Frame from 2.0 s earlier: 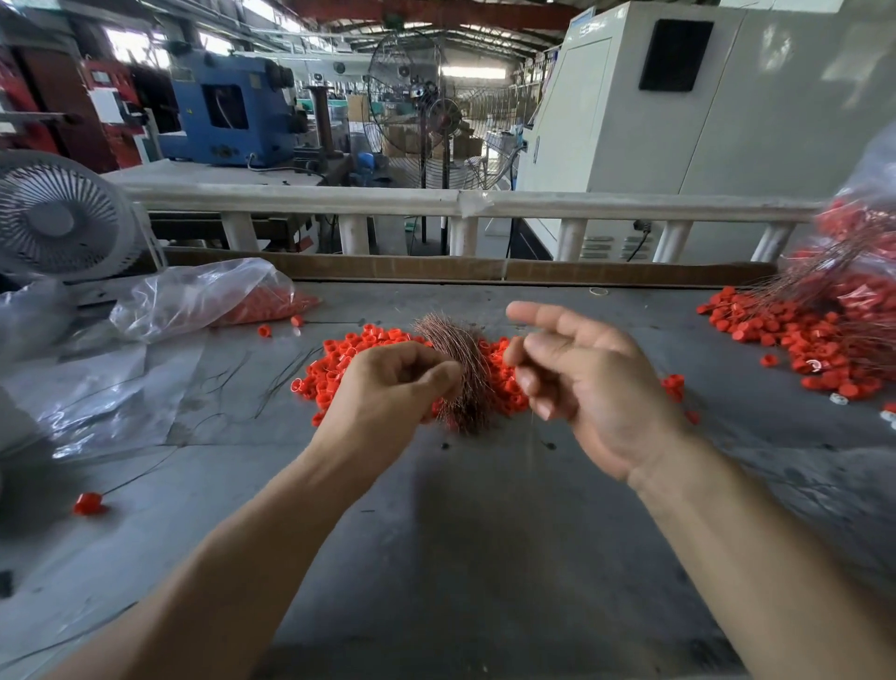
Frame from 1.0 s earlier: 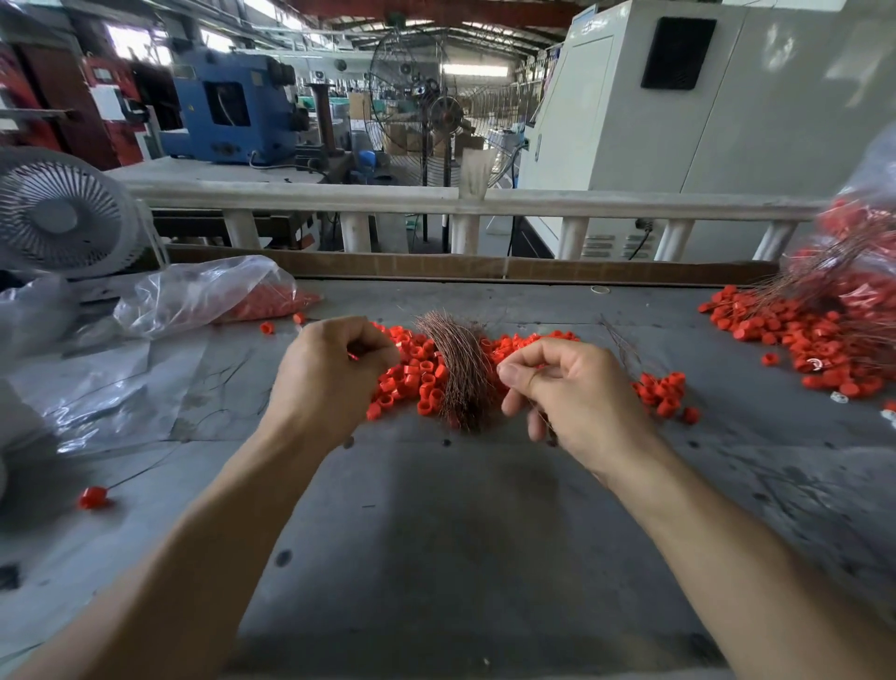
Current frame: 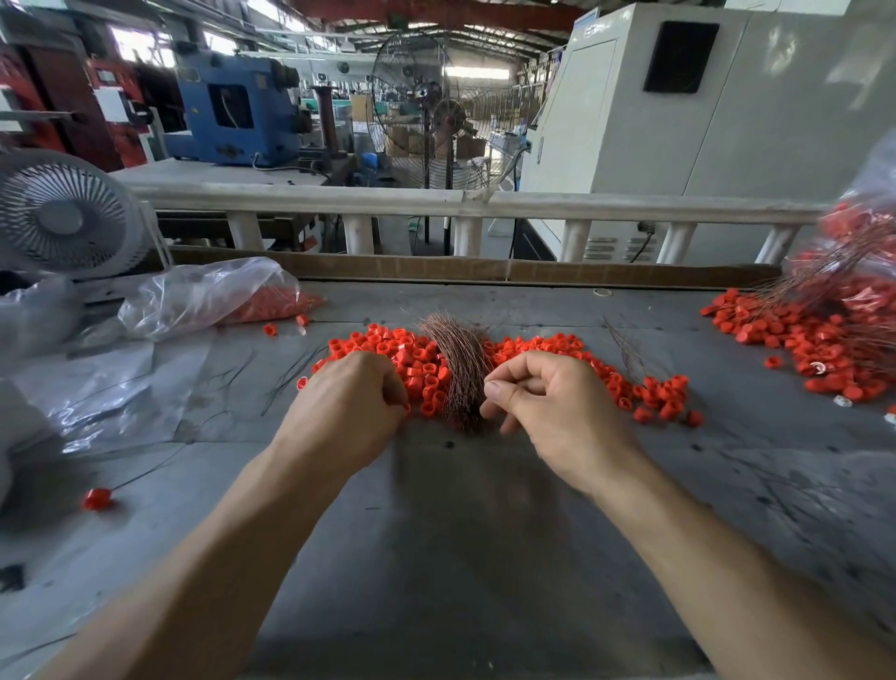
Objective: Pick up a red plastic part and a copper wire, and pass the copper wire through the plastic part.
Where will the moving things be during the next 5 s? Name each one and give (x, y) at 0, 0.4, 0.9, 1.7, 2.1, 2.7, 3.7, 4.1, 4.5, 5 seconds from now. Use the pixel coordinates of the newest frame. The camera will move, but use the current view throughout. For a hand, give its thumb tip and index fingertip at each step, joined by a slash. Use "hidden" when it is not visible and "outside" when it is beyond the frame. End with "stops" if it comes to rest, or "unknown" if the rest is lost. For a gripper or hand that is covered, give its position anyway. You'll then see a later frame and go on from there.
thin copper wire: (486, 393) (480, 362) (486, 346) (481, 356) (481, 359) (486, 357) (481, 375) stops
small red plastic insert: hidden hidden hidden hidden hidden hidden hidden (597, 421) (585, 408) (574, 394)
left hand: (392, 407)/(400, 405) (461, 380)/(461, 360) (465, 376)/(478, 352) (457, 359)/(469, 333) (462, 364)/(474, 337) (458, 362)/(477, 336) (457, 355)/(467, 347) (464, 360)/(473, 354) (465, 359)/(474, 352) (469, 354)/(482, 345)
right hand: (491, 384)/(488, 392) (493, 355)/(487, 360) (499, 345)/(494, 345) (489, 357)/(481, 361) (488, 358)/(483, 365) (492, 358)/(488, 368) (553, 361)/(550, 368) (577, 404)/(580, 393) (581, 422)/(585, 416) (562, 407)/(570, 401)

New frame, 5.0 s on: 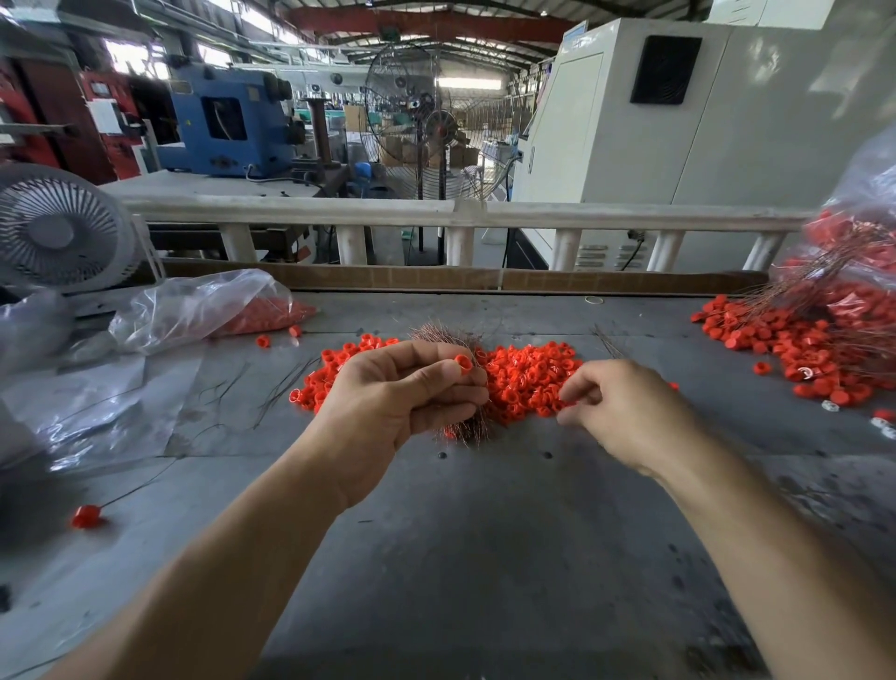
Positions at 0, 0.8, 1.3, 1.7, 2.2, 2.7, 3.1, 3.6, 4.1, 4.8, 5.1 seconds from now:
red plastic cap: (463, 363) (471, 374) (474, 367) (475, 369) (472, 369) (477, 369) (487, 367) (484, 371) (474, 372) (464, 385) (470, 387)
thin copper wire: (477, 388) hidden hidden hidden hidden hidden hidden hidden (464, 380) (453, 375) (441, 364)
small red plastic insert: (566, 404) (482, 370) (479, 365) (478, 368) hidden hidden hidden hidden hidden hidden hidden
left hand: (459, 367)/(472, 358) (464, 376)/(481, 366) (468, 378)/(476, 367) (468, 379)/(478, 368) (466, 379)/(475, 371) (461, 369)/(481, 372) (471, 373)/(489, 382) (470, 379)/(485, 386) (455, 375)/(463, 375) (447, 373)/(443, 373) (424, 355)/(426, 353)
right hand: (554, 417)/(562, 410) (483, 377)/(481, 369) (483, 374)/(481, 370) (487, 375)/(480, 374) (483, 377)/(476, 372) (479, 375)/(481, 369) (492, 369)/(496, 368) (493, 368)/(496, 376) (470, 382)/(473, 365) (464, 393)/(454, 376) (474, 394)/(460, 379)

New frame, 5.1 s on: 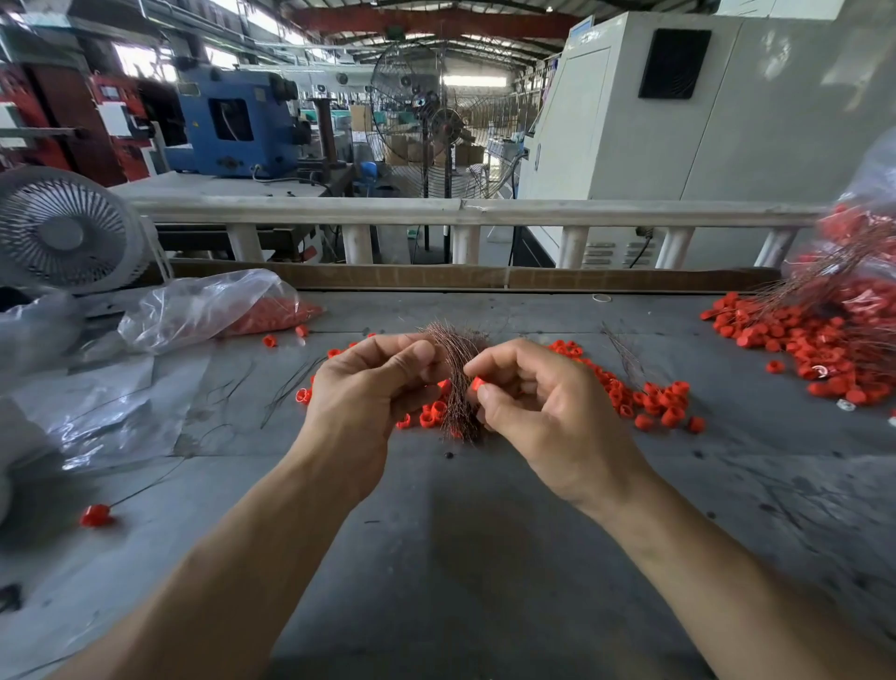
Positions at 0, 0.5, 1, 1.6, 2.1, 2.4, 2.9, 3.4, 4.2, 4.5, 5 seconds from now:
red plastic cap: (477, 384) (472, 405) (489, 408) (597, 347) hidden hidden hidden hidden hidden hidden hidden
thin copper wire: (448, 362) (426, 366) (424, 368) (550, 334) (647, 364) (628, 357) hidden hidden hidden hidden hidden
thin copper wire: hidden hidden hidden hidden hidden hidden hidden hidden (477, 371) (461, 345) (549, 393)
left hand: (431, 353)/(433, 350) (400, 345)/(400, 345) (367, 337)/(379, 344) (379, 348)/(390, 344) (396, 367)/(411, 366) (406, 377)/(416, 381) (448, 402)/(445, 398) (457, 425)/(449, 418) (470, 374)/(469, 370) (415, 337)/(414, 347) (404, 419)/(404, 416)
right hand: (482, 391)/(468, 377) (472, 410)/(462, 401) (493, 414)/(481, 407) (599, 349)/(592, 340) (708, 396)/(689, 399) (689, 388)/(679, 402) (489, 403)/(490, 391) (472, 402)/(471, 401) (479, 382)/(455, 348) (500, 358)/(497, 361) (538, 335)/(530, 342)

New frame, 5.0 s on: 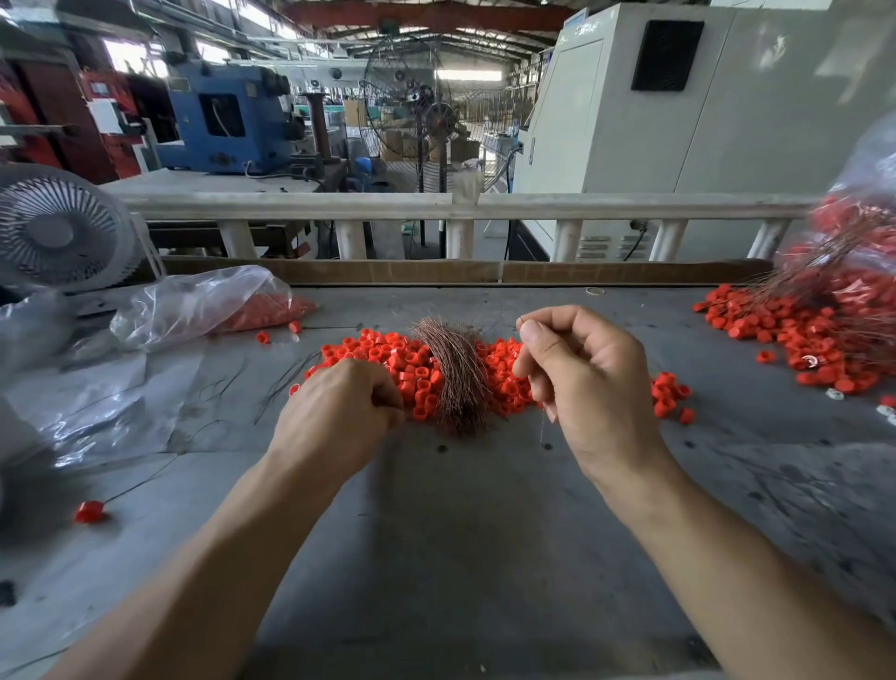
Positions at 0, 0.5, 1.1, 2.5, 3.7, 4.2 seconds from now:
red plastic cap: hidden hidden (446, 345) (467, 358) (443, 342) (449, 345)
thin copper wire: (539, 386) (533, 381) (485, 359) (483, 361) (466, 369) (470, 372)
left hand: (397, 414)/(397, 410) (435, 377)/(433, 366) (445, 367)/(452, 332) (454, 370)/(471, 344) (433, 349)/(445, 339) (439, 348)/(448, 342)
right hand: (528, 328)/(520, 336) (522, 327)/(515, 336) (493, 350)/(483, 359) (493, 359)/(486, 371) (567, 380)/(569, 386) (535, 383)/(528, 381)

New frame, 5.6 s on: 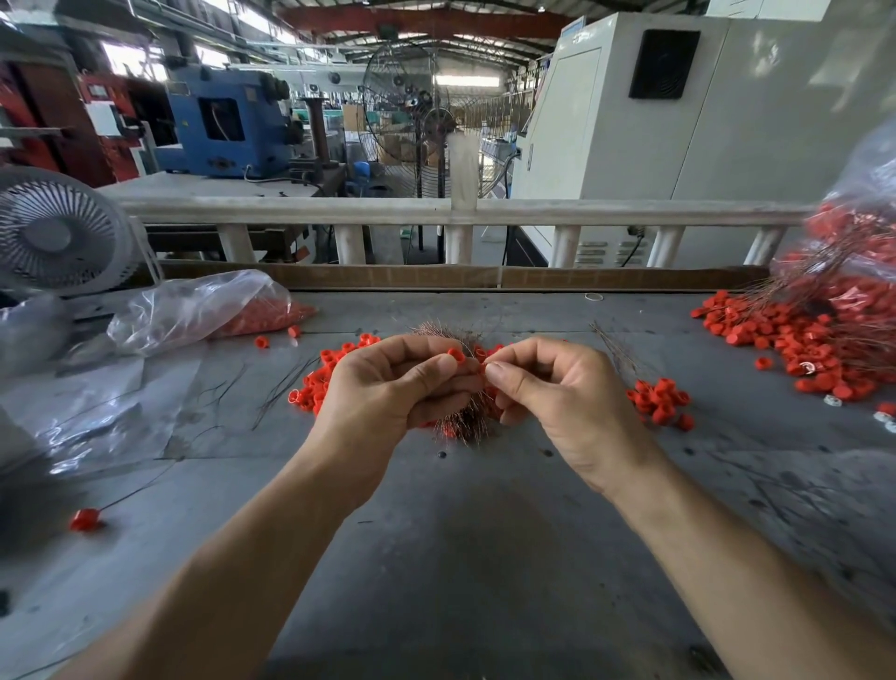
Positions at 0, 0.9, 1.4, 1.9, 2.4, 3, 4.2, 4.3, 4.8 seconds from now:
red plastic cap: (456, 355) (470, 363) (466, 361) (474, 365) (479, 368) (474, 370) (468, 387) (466, 391) (675, 348)
thin copper wire: (473, 379) hidden hidden hidden hidden (463, 368) (426, 359) (425, 361) (615, 339)
left hand: (450, 362)/(459, 352) (469, 376)/(475, 360) (462, 370)/(473, 360) (452, 359)/(473, 369) (462, 370)/(481, 380) (451, 363)/(461, 364) (392, 343)/(392, 342) (393, 343)/(393, 343) (393, 351)/(407, 351)
right hand: (489, 368)/(486, 371) (483, 373)/(480, 366) (478, 370)/(471, 362) (476, 370)/(481, 360) (483, 364)/(488, 369) (478, 378)/(476, 366) (465, 399)/(461, 375) (464, 405)/(455, 382) (671, 355)/(665, 343)

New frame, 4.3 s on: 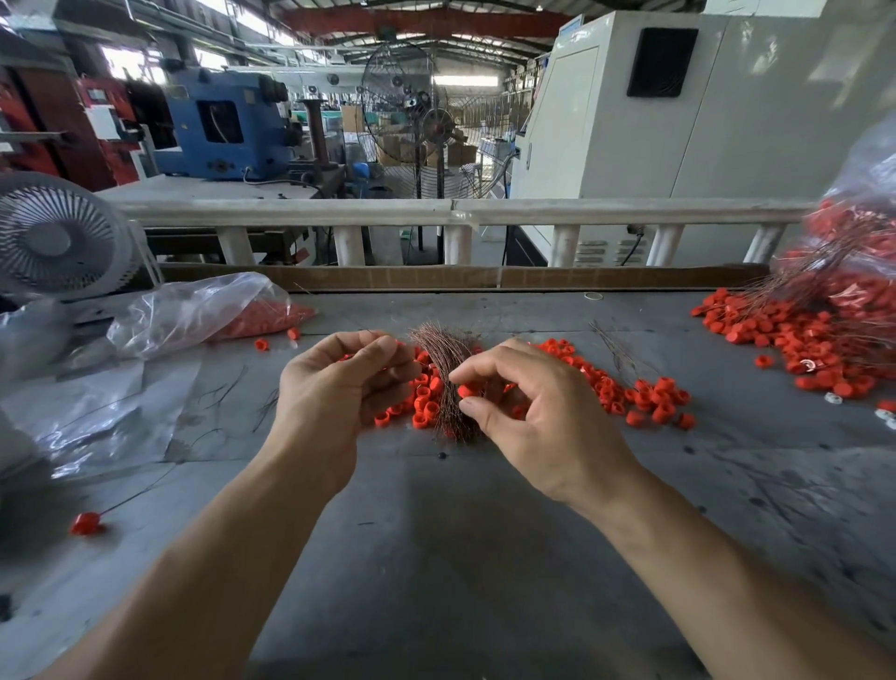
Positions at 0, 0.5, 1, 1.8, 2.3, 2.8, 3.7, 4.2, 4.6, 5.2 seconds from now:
red plastic cap: (465, 391) (673, 347) (678, 385) hidden hidden hidden hidden hidden hidden hidden
thin copper wire: (424, 362) (614, 338) (623, 356) hidden hidden hidden hidden hidden hidden hidden
thin copper wire: hidden hidden hidden hidden hidden (459, 398) (488, 355) (569, 363) (534, 407) (479, 368)
left hand: (392, 343)/(392, 343) (392, 352)/(405, 351) (392, 372)/(406, 377) (458, 415)/(441, 414) (452, 406)/(446, 402) (450, 398)/(446, 402) (415, 394)/(416, 397) (423, 416)/(407, 413) (413, 405)/(406, 404) (448, 371)/(454, 345)
right hand: (463, 404)/(453, 382) (669, 353)/(664, 342) (685, 401)/(671, 389) (492, 402)/(492, 392) (477, 399)/(464, 384) (470, 410)/(452, 394) (518, 321)/(512, 326) (579, 325)/(567, 311) (527, 344)/(521, 341) (486, 363)/(479, 360)

